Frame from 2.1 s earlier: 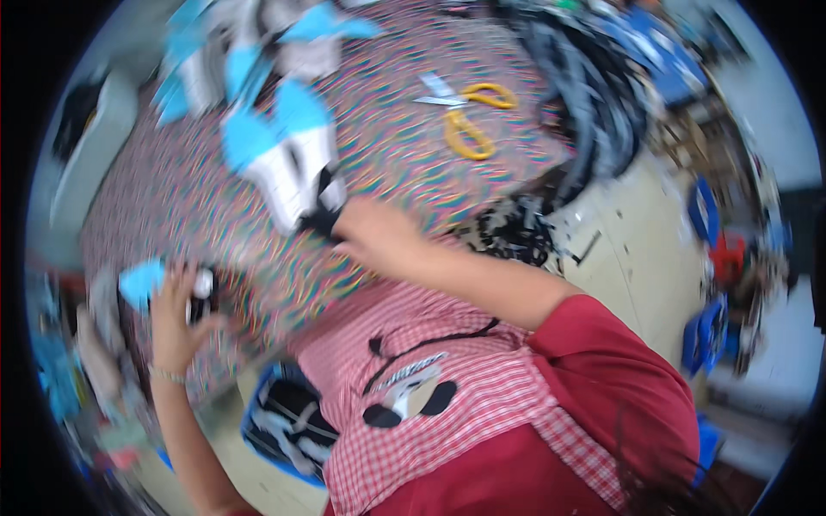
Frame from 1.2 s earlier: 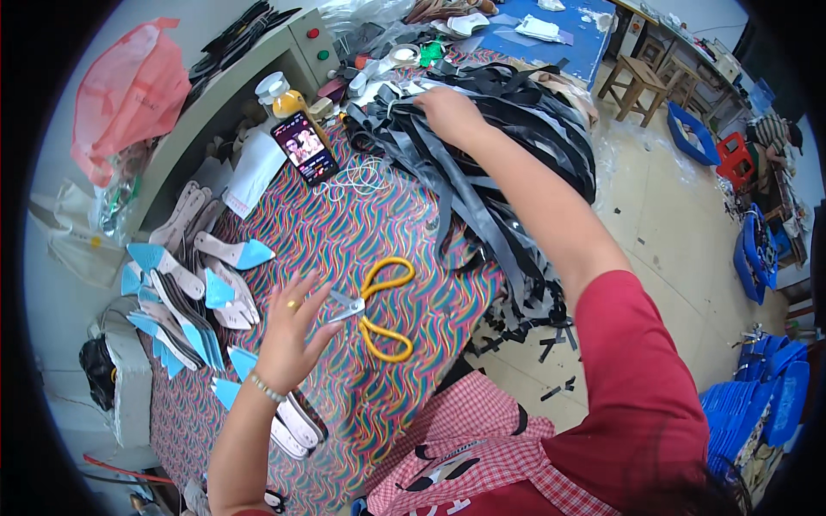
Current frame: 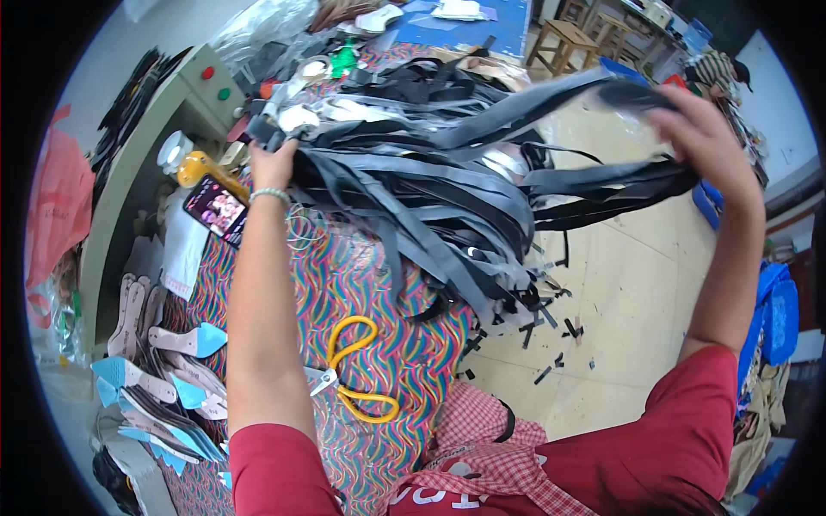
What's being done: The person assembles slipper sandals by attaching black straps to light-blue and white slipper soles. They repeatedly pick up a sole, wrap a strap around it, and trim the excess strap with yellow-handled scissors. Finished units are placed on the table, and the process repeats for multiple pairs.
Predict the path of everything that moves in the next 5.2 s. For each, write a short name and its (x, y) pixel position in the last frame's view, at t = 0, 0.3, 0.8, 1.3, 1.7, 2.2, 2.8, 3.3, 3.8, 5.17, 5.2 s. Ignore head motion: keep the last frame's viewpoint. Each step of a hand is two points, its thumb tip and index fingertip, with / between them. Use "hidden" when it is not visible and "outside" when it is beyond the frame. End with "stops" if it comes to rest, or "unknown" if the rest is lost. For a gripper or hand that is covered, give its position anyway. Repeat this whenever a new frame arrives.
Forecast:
bunch of black and grey strips: (607, 129) (723, 249) (710, 330) (573, 373) (575, 367) (584, 365) (564, 372) (575, 362) (577, 320) (594, 398) (590, 400)
left hand: (295, 138)/(269, 134) (298, 129)/(279, 125) (609, 285)/(601, 275) (602, 367)/(603, 340) (579, 375)/(586, 348) (580, 394)/(577, 391) (549, 355)/(571, 348) (546, 383)/(574, 376) (394, 340)/(426, 309) (632, 445)/(619, 435) (627, 448)/(612, 435)

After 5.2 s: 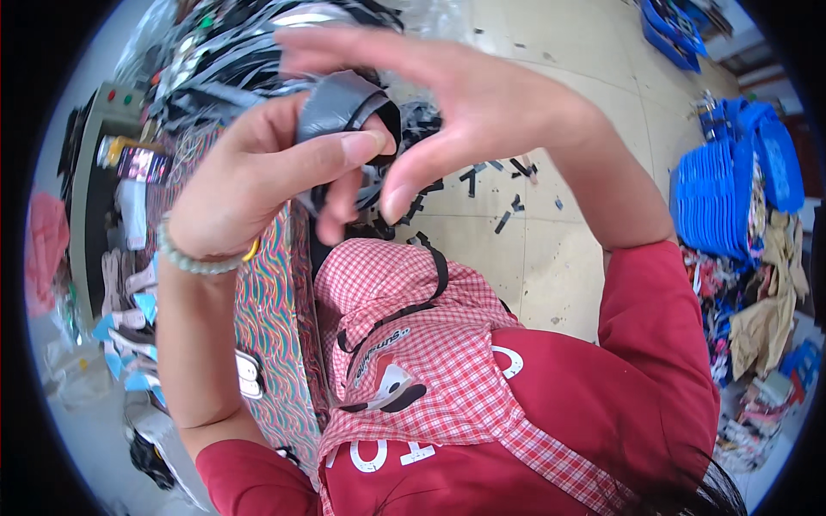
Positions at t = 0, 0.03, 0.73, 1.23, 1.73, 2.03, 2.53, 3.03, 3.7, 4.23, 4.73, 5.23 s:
bunch of black and grey strips: (346, 123) (321, 121) (225, 303) (259, 291) (288, 239) (327, 311) (324, 350) (297, 336) (301, 321) (308, 316) stops
left hand: (358, 135)/(369, 142) (329, 134)/(341, 140) outside (263, 486)/(267, 489) (243, 451)/(243, 447) (366, 475)/(364, 469) (312, 385)/(280, 389) (274, 327)/(272, 310) (275, 336)/(283, 325) (265, 294)/(268, 283) (274, 283)/(272, 280) (280, 281)/(285, 273)
right hand: (363, 147)/(327, 72) (341, 162)/(301, 92) (327, 36)/(314, 31) outside unknown

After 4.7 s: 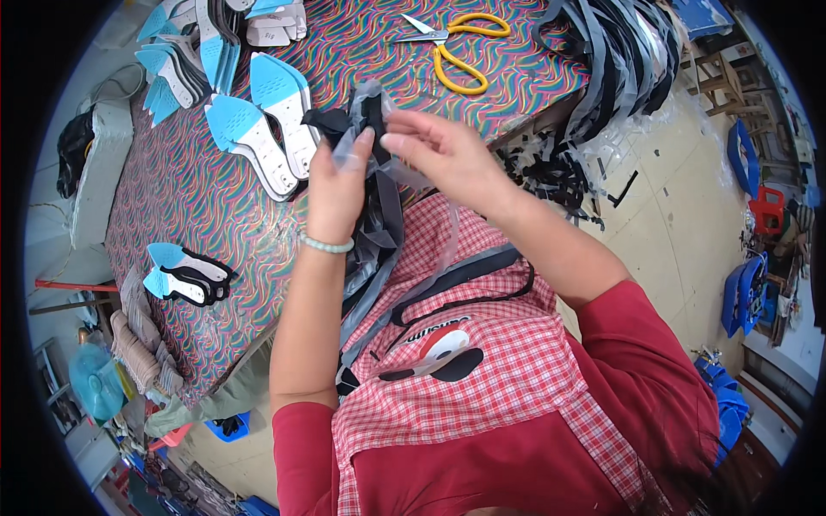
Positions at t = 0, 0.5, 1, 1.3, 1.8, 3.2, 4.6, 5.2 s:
yellow-handled scissors: (453, 45) (453, 45) (453, 56) (439, 57) (459, 83) (523, 233) (541, 230) (583, 246)
bunch of black and grey strips: (374, 206) (382, 210) (388, 212) (393, 211) (390, 214) (416, 240) (399, 283) (399, 283)
left hand: (371, 136)/(368, 127) (392, 146)/(400, 139) (412, 147)/(411, 151) (425, 153)/(427, 151) (419, 142)/(426, 144) (487, 199)/(490, 201) (515, 189)/(540, 162) (535, 193)/(533, 192)
right hand: (391, 145)/(386, 124) (406, 132)/(397, 120) (474, 68)/(479, 30) (433, 76)/(453, 36) (474, 105)/(475, 67) (512, 250)/(511, 203) (530, 230)/(526, 216) (567, 248)/(567, 226)

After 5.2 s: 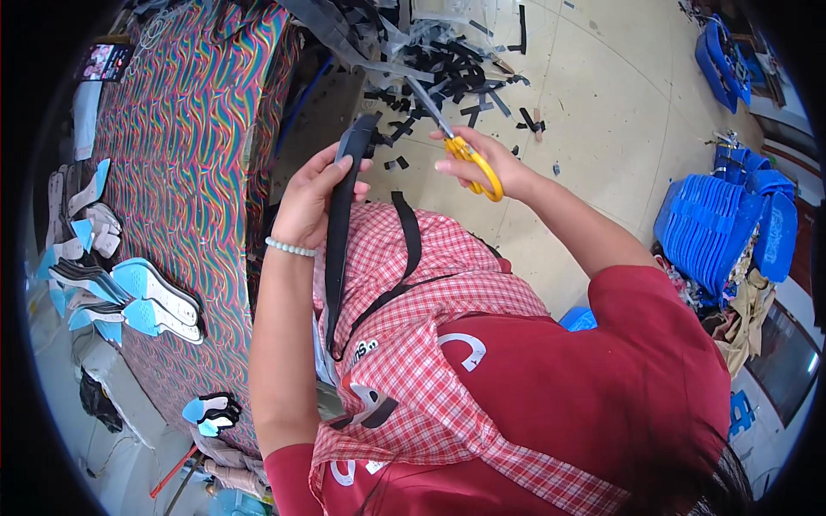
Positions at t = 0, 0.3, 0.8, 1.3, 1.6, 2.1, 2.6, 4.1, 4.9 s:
yellow-handled scissors: (461, 151) (452, 183) (442, 172) (287, 128) (180, 151) (165, 186) stops
bunch of black and grey strips: (323, 329) (323, 329) (323, 329) (323, 329) (323, 329) (318, 349) (316, 431) (232, 478) (345, 328)
stack of black-edged blue and white soles: (212, 413) (212, 413) (212, 413) (212, 413) (212, 413) (212, 413) (212, 413) (212, 413) (224, 428)
left hand: (347, 160)/(353, 154) (339, 147)/(348, 139) (359, 161)/(363, 155) (238, 437)/(237, 416) (357, 389)/(371, 372) (327, 377)/(326, 365) (330, 448)/(305, 437) (298, 505)/(279, 505) (245, 413)/(231, 404)
right hand: (440, 170)/(434, 141) (435, 197)/(421, 161) (423, 196)/(413, 172) (276, 168)/(241, 127) (186, 143)/(153, 140) (262, 379)/(247, 377) (315, 439)/(299, 428) unknown

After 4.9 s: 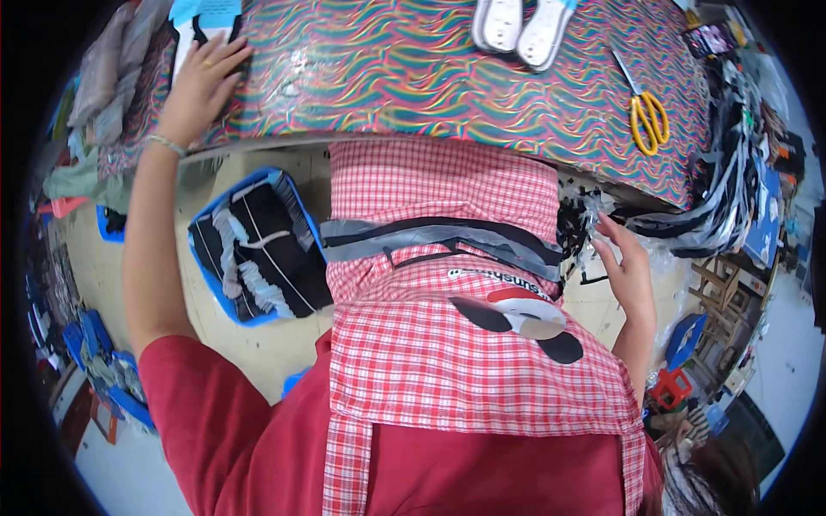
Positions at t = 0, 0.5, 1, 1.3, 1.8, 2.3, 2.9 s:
bunch of black and grey strips: (445, 236) (390, 234) (436, 212) stops
single black strap: hidden hidden (344, 181) (353, 223) (301, 234) (324, 200) (348, 210)
stack of black-edged blue and white soles: (204, 32) (179, 78) stops
left hand: (228, 71)/(246, 45) (337, 271)/(333, 255) (247, 226)/(253, 230) (272, 180)/(301, 159) (261, 200)/(305, 197) (306, 167)/(316, 141) (323, 177)/(316, 141)
right hand: (598, 244)/(604, 218) (392, 244)/(391, 233) (346, 178)/(348, 186) (367, 229)/(370, 235) (325, 182)/(317, 177) (329, 150)/(340, 135) (337, 165)/(340, 153)

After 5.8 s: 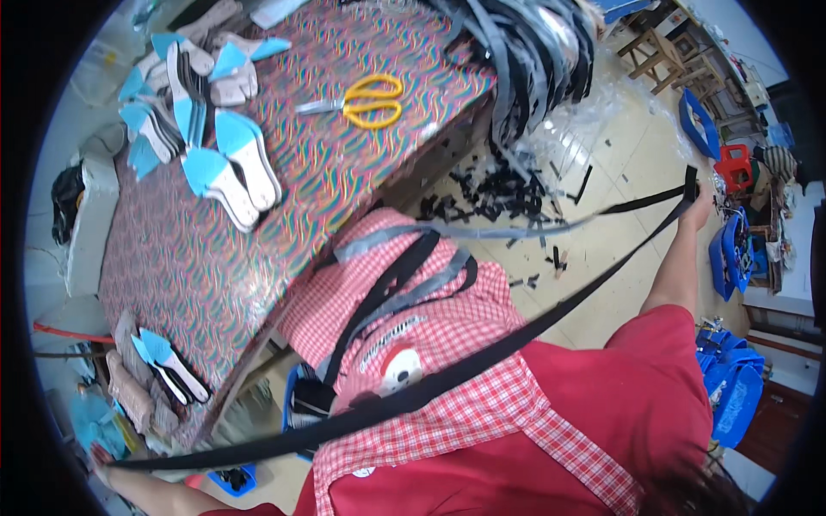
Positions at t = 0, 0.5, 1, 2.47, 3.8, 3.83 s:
single black strap: (439, 381) (401, 379) hidden (301, 240) (325, 212) (317, 214)
left hand: (109, 455)/(98, 441) (258, 453)/(238, 438) unknown
right hand: (691, 183)/(692, 177) (664, 79)/(661, 68) (217, 405)/(207, 405) (272, 193)/(254, 193) (292, 155)/(285, 160) (276, 163)/(269, 166)

